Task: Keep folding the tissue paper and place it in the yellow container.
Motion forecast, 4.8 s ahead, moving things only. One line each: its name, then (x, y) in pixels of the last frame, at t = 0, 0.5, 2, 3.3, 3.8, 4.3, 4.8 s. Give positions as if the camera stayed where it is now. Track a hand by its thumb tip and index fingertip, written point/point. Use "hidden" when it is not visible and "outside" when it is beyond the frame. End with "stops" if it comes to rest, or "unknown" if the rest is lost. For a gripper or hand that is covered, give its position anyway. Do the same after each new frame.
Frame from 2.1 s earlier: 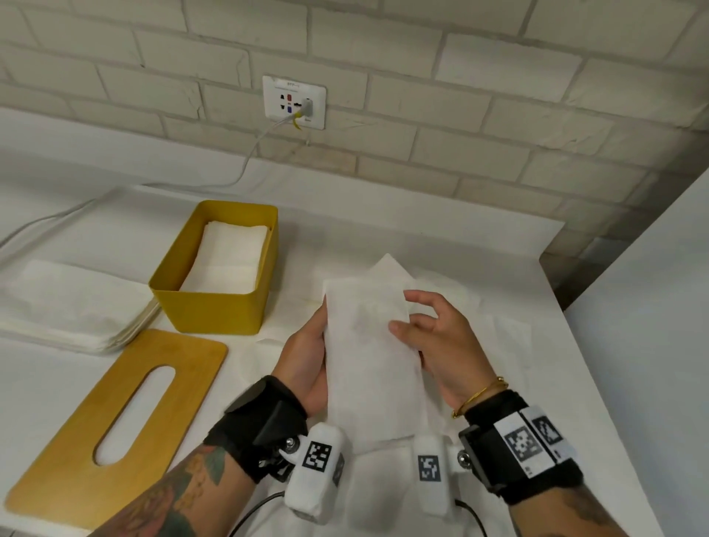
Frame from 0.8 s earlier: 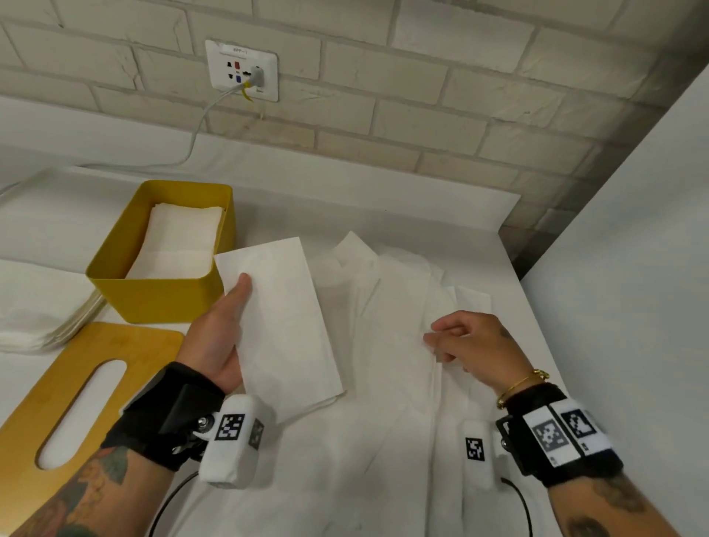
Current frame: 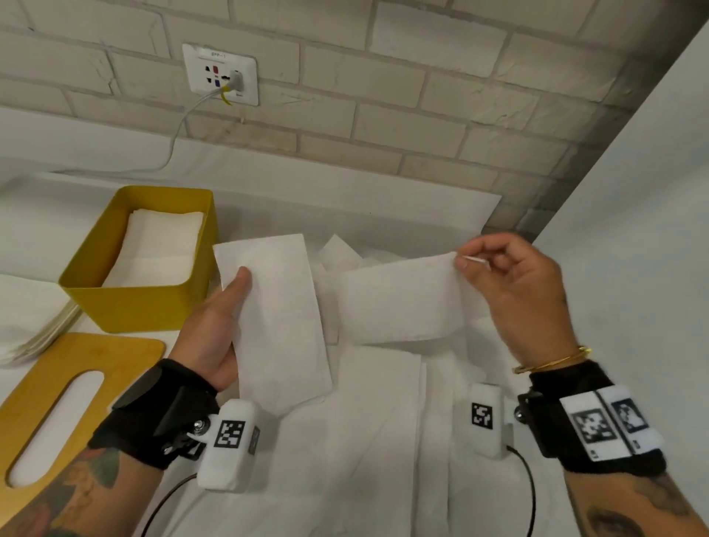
stack of folded white tissues: (277, 321) (332, 362) (335, 346) (307, 339) (318, 341) (297, 330) (267, 336)
white tissue sheet: (399, 299) (391, 351) hidden hidden hidden hidden hidden
left hand: (249, 270)/(271, 266) (348, 296)/(370, 295) (310, 301)/(336, 308) (275, 283)/(296, 287) (262, 283)/(318, 291) (271, 284)/(294, 292) (235, 288)/(254, 288)
right hand: (456, 264)/(462, 254) (372, 287)/(366, 269) (336, 350)/(364, 309) (406, 243)/(405, 223) (341, 308)/(347, 295) (319, 379)/(336, 347) (360, 318)/(362, 326)

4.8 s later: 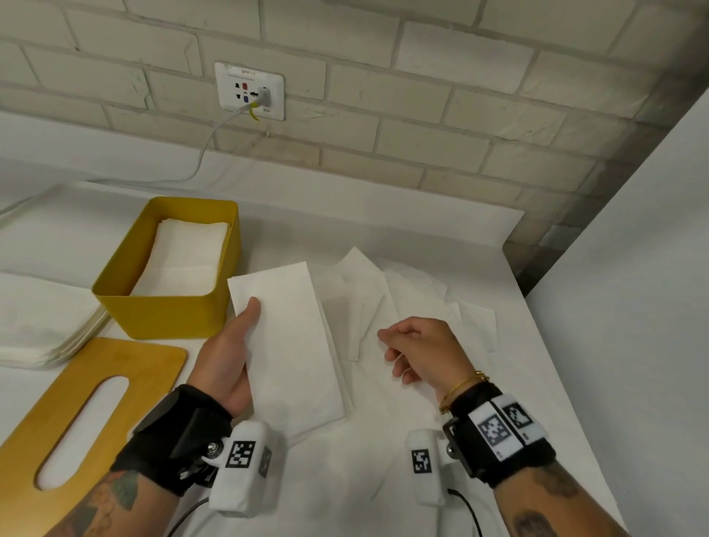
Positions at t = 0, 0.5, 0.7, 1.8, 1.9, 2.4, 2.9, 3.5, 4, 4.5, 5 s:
stack of folded white tissues: (288, 349) (283, 353) (292, 347) (354, 347) (354, 347) (330, 332) (351, 334) (353, 300) (275, 304) (160, 339) (204, 350)
white tissue sheet: hidden (348, 319) (380, 304) hidden hidden hidden hidden hidden hidden hidden hidden
left hand: (259, 300)/(277, 300) (250, 303)/(270, 303) (260, 297)/(277, 297) (304, 279)/(348, 288) (319, 284)/(355, 292) (297, 273)/(326, 277) (335, 312)/(334, 295) (330, 310)/(327, 285) (238, 325)/(230, 289) (103, 398)/(87, 368) (132, 349)/(128, 313)
right hand: (381, 334)/(382, 342) (363, 332)/(384, 340) (411, 310)/(425, 310) (369, 284)/(363, 276) (368, 282)/(362, 276) (346, 403)/(351, 380) (358, 329)/(358, 309) (361, 308)/(366, 279) (274, 319)/(278, 289) (156, 377)/(162, 339) (177, 328)/(202, 329)

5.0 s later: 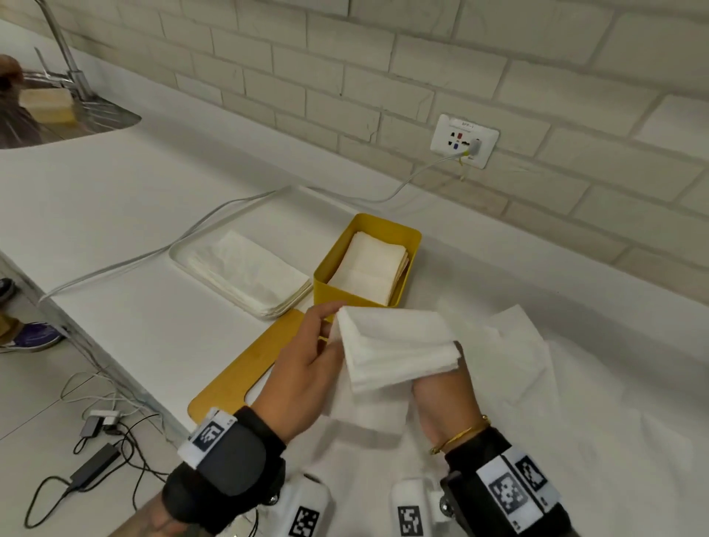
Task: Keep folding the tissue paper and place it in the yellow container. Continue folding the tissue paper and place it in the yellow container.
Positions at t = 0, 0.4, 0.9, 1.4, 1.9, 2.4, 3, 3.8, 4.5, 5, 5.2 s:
stack of folded white tissues: (388, 357) (383, 273) (357, 263) (357, 267) (360, 260) (369, 266) stops
stack of folded white tissues: hidden hidden hidden hidden hidden hidden hidden (491, 458) (530, 458) (516, 427) (490, 428)
left hand: (342, 335)/(349, 306) (343, 271)/(334, 252) (311, 267)/(321, 261) (311, 269)/(327, 266) (310, 267)/(326, 263) (312, 269)/(326, 266) (355, 298)/(370, 294) (448, 428)/(468, 416) (515, 462)/(543, 438) (524, 386)/(533, 394) (495, 368)/(509, 380)
right hand: (389, 333)/(394, 339) (406, 256)/(395, 252) (372, 266)/(393, 254) (375, 267)/(387, 256) (350, 260)/(376, 240) (330, 277)/(350, 290) (459, 329)/(453, 319) outside/(551, 511) (559, 453)/(560, 429) (525, 433)/(516, 410) (494, 447)/(487, 426)

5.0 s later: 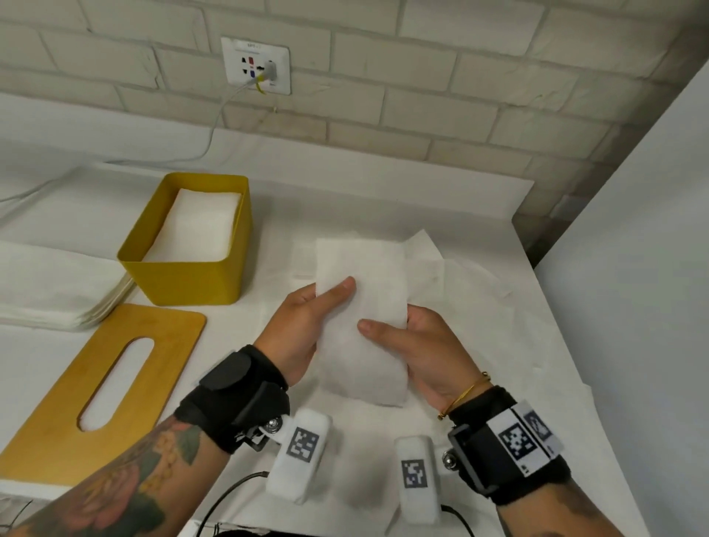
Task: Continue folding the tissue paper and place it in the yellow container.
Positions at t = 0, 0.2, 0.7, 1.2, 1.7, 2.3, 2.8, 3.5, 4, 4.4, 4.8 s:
stack of folded white tissues: (361, 321) (345, 332) (311, 312) (308, 308) (305, 287) (312, 302) (322, 309) (337, 307) (362, 309) (356, 303) (344, 295)
white tissue sheet: hidden hidden (373, 267) (381, 261) (458, 306) (417, 344) (421, 334) (369, 315) hidden hidden hidden
left hand: (350, 284)/(367, 288) (327, 278)/(349, 285) (282, 268)/(305, 261) (281, 265)/(304, 258) (284, 241)/(305, 236) (296, 263)/(316, 262) (307, 268)/(325, 269) (321, 243)/(360, 253) (321, 244)/(363, 256) (324, 245)/(360, 252) (331, 250)/(347, 253)
right hand: (363, 322)/(358, 308) (346, 346)/(342, 332) (406, 305)/(401, 279) (425, 254)/(426, 255) (458, 222)/(447, 211) (445, 342)/(448, 303) (454, 302)/(482, 271) (391, 259)/(391, 246) (383, 256)/(386, 246) (381, 253)/(402, 239) (346, 304)/(345, 292)

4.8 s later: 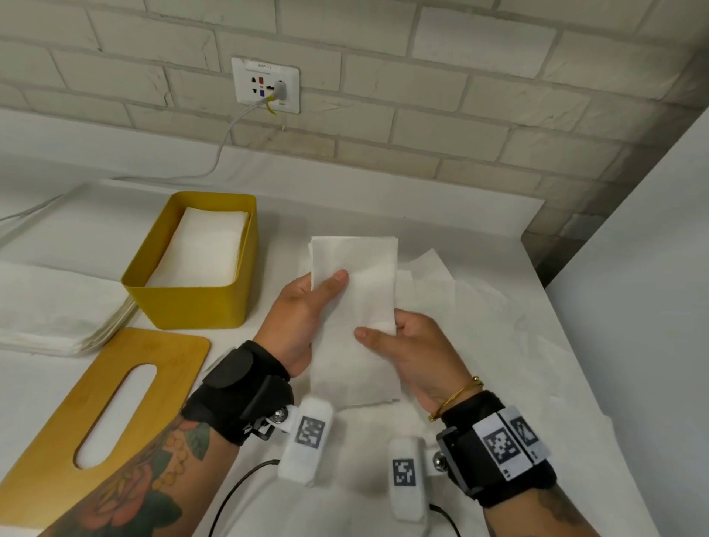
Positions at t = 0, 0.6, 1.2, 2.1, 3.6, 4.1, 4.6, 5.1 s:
stack of folded white tissues: (354, 321) (315, 324) (322, 332) (321, 338) (329, 272) (378, 328) (363, 333) (353, 324)
white tissue sheet: hidden hidden hidden hidden (463, 292) (419, 344) (403, 337) (416, 329)
left hand: (342, 276)/(357, 278) (299, 288)/(317, 280) (305, 292)/(325, 290) (304, 298)/(326, 297) (319, 231)/(339, 232) (402, 306)/(411, 298) (368, 290)/(385, 291) (332, 273)/(361, 275)
right hand: (357, 332)/(355, 318) (436, 313)/(435, 316) (438, 300)/(462, 308) (441, 286)/(446, 287) (495, 249)/(471, 217) (405, 254)/(413, 242) (434, 297)/(425, 289) (443, 314)/(422, 276)

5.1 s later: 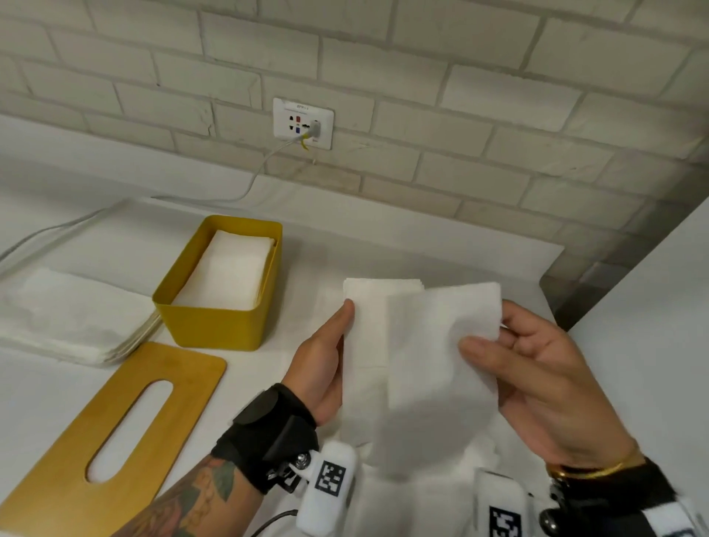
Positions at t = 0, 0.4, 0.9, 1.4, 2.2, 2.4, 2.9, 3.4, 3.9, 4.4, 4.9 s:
stack of folded white tissues: (369, 360) (395, 377) (394, 378) (348, 326) (287, 360) (293, 361) (296, 360) (336, 282) (358, 326) (362, 336) (384, 361)
white tissue sheet: hidden hidden hidden hidden (378, 319) (378, 319) (382, 323) (435, 352) (395, 370) (432, 337) hidden
left hand: (353, 307)/(381, 311) (349, 312)/(388, 319) (365, 318)/(392, 324) (315, 274)/(342, 274) (245, 310)/(273, 311) (255, 310)/(280, 310) (259, 310)/(283, 309) (312, 239)/(338, 243) (376, 334)/(382, 309) (345, 310)/(366, 305) (344, 297)/(387, 307)
right hand: (466, 364)/(445, 322) (412, 325)/(410, 316) (405, 328)/(407, 320) (431, 378)/(435, 373) (415, 335)/(418, 323) (406, 341)/(414, 322) (428, 319)/(419, 325) (414, 313)/(399, 304) (407, 311)/(415, 295) (463, 349)/(436, 309) (405, 321)/(404, 312)

